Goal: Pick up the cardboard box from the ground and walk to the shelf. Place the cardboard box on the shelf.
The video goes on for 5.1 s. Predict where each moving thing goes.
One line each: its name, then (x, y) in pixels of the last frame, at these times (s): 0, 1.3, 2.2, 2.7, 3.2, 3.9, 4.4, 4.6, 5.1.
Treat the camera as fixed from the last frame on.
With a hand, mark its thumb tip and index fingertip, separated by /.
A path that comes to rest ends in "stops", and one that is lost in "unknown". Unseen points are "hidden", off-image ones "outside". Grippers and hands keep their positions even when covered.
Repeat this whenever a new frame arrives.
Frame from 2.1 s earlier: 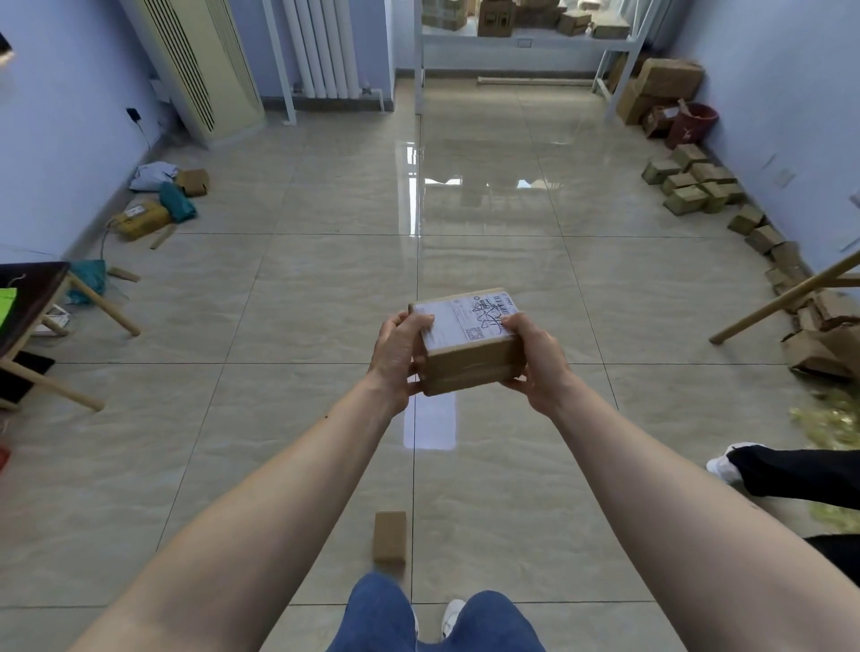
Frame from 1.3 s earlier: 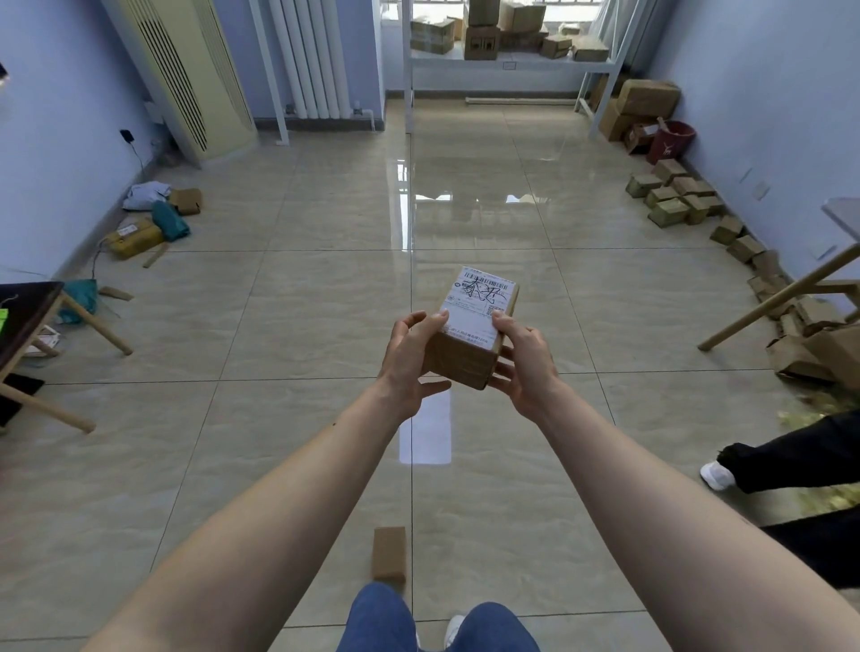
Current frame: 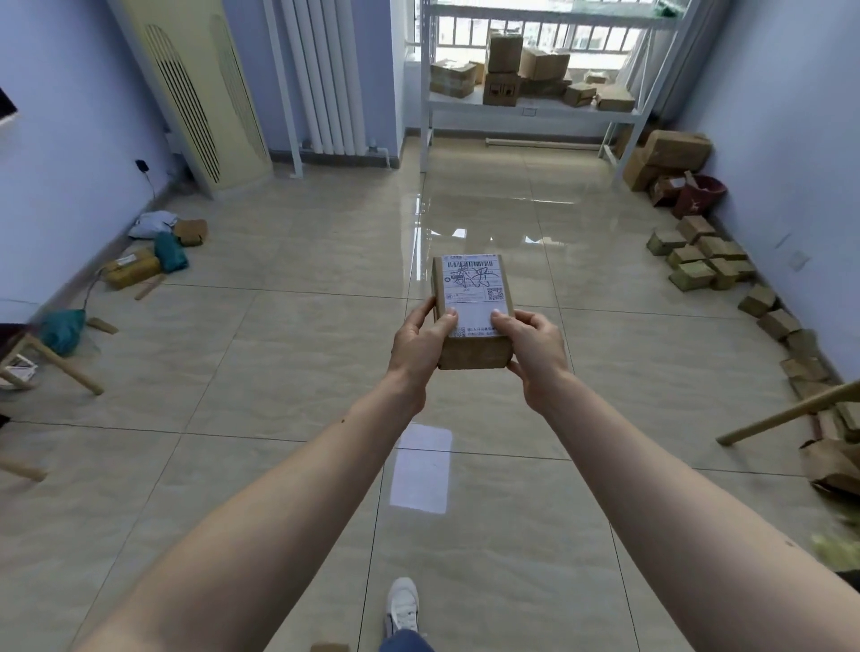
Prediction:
small cardboard box with white label: (472, 311) (475, 89) (472, 29) (468, 10) outside outside outside outside outside
left hand: (452, 310)/(444, 292) (464, 89)/(463, 91) (464, 29)/(466, 30) (462, 10)/(463, 11) (462, 0)/(463, 3) outside outside outside outside
right hand: (491, 314)/(500, 313) (483, 95)/(493, 103) (478, 35)/(485, 42) (474, 16)/(479, 21) (472, 6)/(476, 11) outside outside outside outside

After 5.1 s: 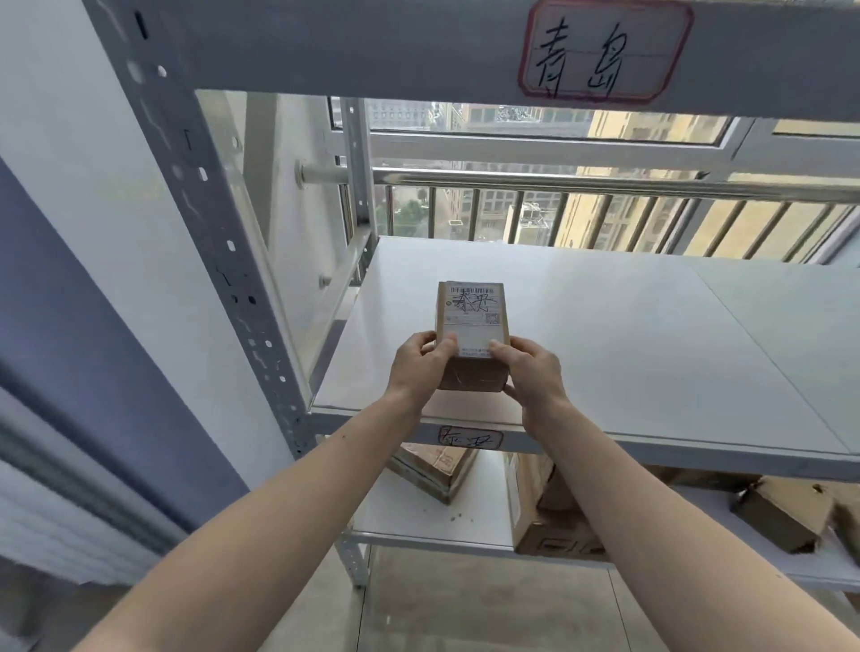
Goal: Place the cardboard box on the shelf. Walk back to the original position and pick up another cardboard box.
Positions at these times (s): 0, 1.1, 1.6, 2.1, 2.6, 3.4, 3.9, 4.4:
small cardboard box with white label: (472, 335) (474, 339) (475, 338) (477, 319) (475, 306) stops
left hand: (451, 337)/(446, 337) (468, 337)/(437, 327) (465, 375)/(450, 330) (466, 353)/(454, 311) (463, 339)/(454, 302) (455, 346)/(427, 309) (402, 341)/(386, 322) (294, 408)/(286, 399)
right hand: (490, 344)/(493, 339) (492, 338)/(514, 339) (484, 373)/(499, 338) (485, 352)/(498, 320) (483, 339)/(498, 310) (492, 338)/(520, 317) (451, 354)/(457, 342) (342, 391)/(338, 382)

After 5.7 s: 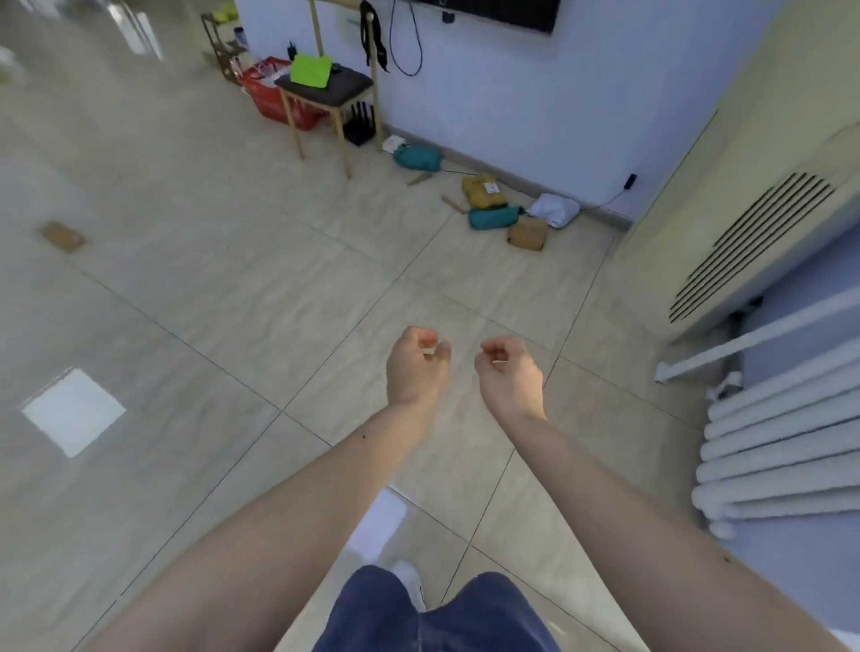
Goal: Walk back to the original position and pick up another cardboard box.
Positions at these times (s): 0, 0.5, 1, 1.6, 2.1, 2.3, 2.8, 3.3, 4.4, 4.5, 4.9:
left hand: (443, 342)/(435, 335) (295, 270)/(291, 268) (169, 218)/(167, 216) (59, 167)/(59, 167) outside outside outside outside outside outside outside
right hand: (485, 352)/(480, 344) (328, 265)/(326, 261) (207, 211)/(205, 208) (94, 158)/(95, 158) (20, 112)/(22, 114) outside outside outside outside outside outside

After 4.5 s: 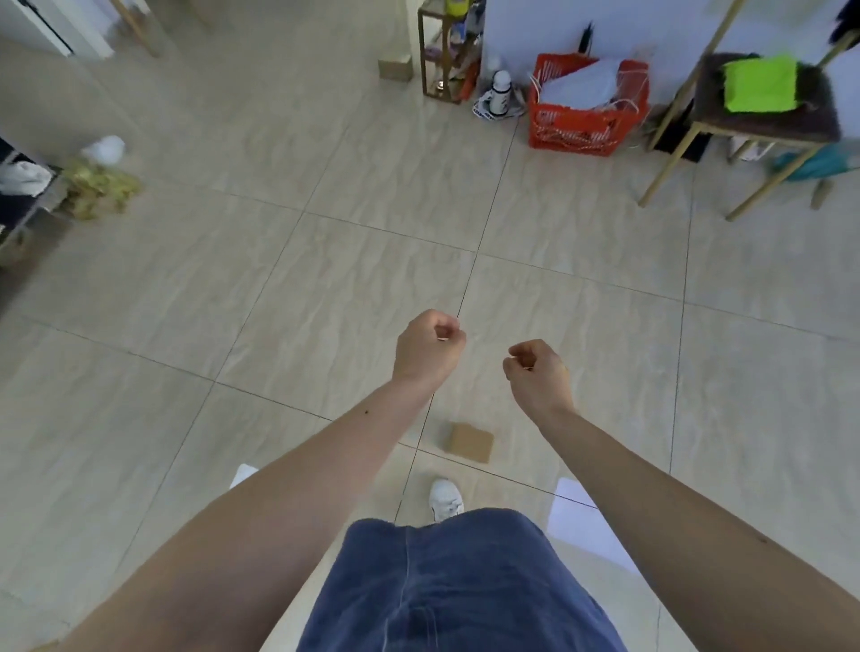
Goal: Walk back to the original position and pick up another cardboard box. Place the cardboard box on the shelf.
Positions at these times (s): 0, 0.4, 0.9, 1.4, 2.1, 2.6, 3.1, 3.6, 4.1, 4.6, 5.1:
small taped cardboard box with white label: (470, 442) (470, 442) (470, 442) (470, 442) (470, 442) (470, 442) (470, 442) (478, 446) (501, 447) (558, 447) (647, 428)
left hand: (457, 331)/(458, 326) (465, 279)/(467, 280) (499, 324)/(502, 324) (539, 364)/(543, 366) (516, 399)/(519, 398) (493, 434)/(500, 424) (479, 443)/(489, 428) (487, 445)/(490, 440) (512, 446)/(515, 439) (575, 443)/(577, 434) (632, 429)/(689, 398)
right hand: (513, 361)/(510, 351) (506, 340)/(510, 332) (505, 387)/(513, 384) (535, 420)/(542, 418) (497, 448)/(500, 451) (483, 451)/(481, 464) (479, 447)/(472, 468) (485, 448)/(480, 455) (510, 450)/(505, 458) (574, 450)/(571, 466) (690, 438)/(663, 463)

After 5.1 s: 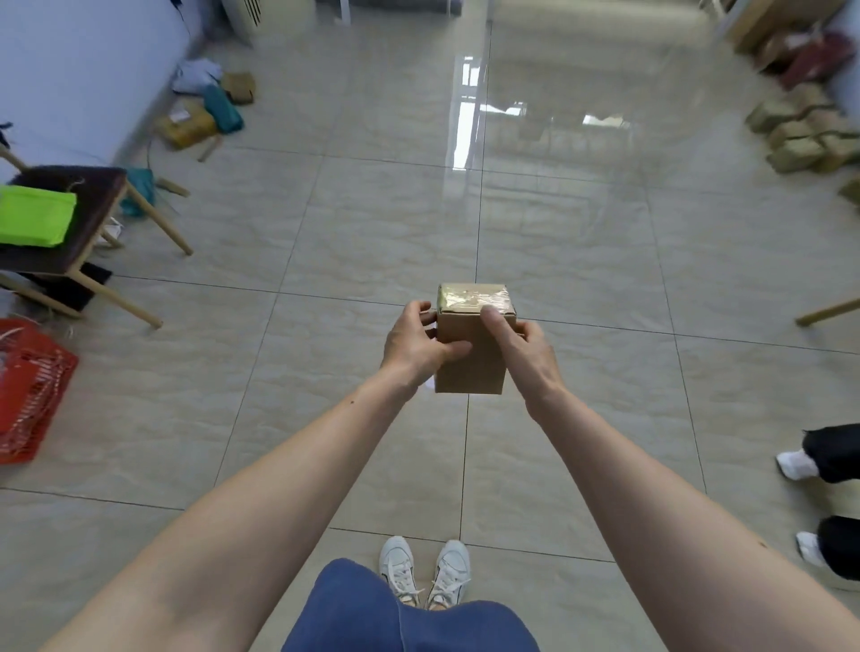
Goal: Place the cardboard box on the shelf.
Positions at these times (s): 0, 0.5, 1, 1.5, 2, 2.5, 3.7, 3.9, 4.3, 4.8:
small taped cardboard box with white label: (473, 337) (483, 296) (476, 265) (508, 299) (519, 320) (511, 282) (513, 235) (531, 200) (574, 104) outside
left hand: (472, 348)/(430, 304) (468, 264)/(440, 245) (475, 289)/(452, 260) (456, 256)/(426, 248) (491, 288)/(477, 274) (496, 271)/(447, 279) (492, 219)/(480, 210) (511, 188)/(496, 178) (552, 98)/(536, 96) outside
right hand: (483, 309)/(493, 325) (503, 314)/(515, 291) (495, 248)/(515, 258) (540, 271)/(534, 275) (568, 276)/(553, 303) (530, 270)/(562, 271) (533, 228)/(543, 242) (552, 202)/(553, 214) (594, 107)/(588, 119) outside/(592, 12)

